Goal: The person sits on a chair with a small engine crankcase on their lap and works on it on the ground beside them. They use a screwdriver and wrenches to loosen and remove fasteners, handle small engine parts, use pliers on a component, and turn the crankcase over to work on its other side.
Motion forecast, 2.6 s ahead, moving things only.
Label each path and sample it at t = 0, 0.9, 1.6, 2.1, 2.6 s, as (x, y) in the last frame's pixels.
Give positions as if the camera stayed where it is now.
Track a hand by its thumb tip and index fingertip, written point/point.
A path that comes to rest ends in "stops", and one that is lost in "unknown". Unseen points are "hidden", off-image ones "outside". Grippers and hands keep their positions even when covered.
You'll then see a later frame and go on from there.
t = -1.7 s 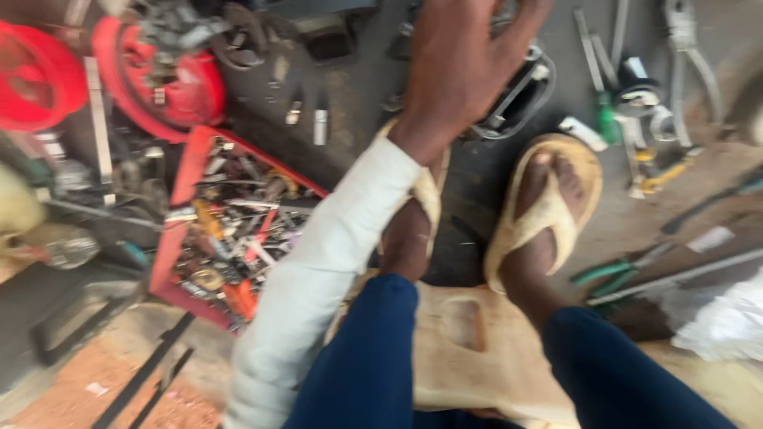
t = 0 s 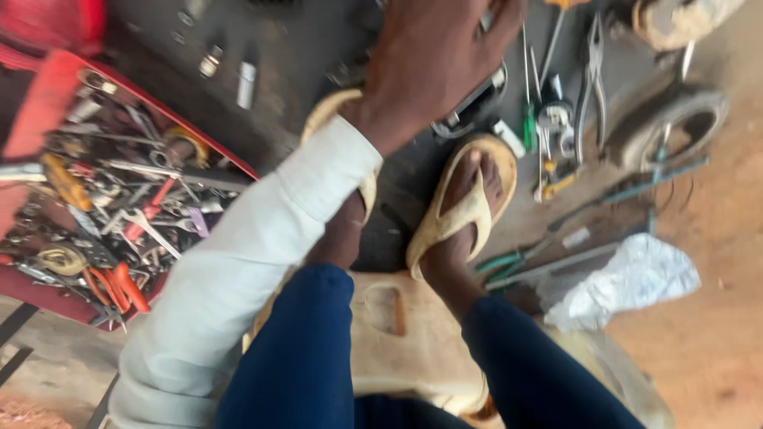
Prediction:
grey metal engine crankcase: (459, 83) (459, 83) (459, 83) (503, 76) (478, 112)
right hand: (446, 202)/(445, 195) (545, 98)/(528, 96) (488, 115)/(491, 87) (496, 148)/(540, 51) (484, 173)/(549, 73)

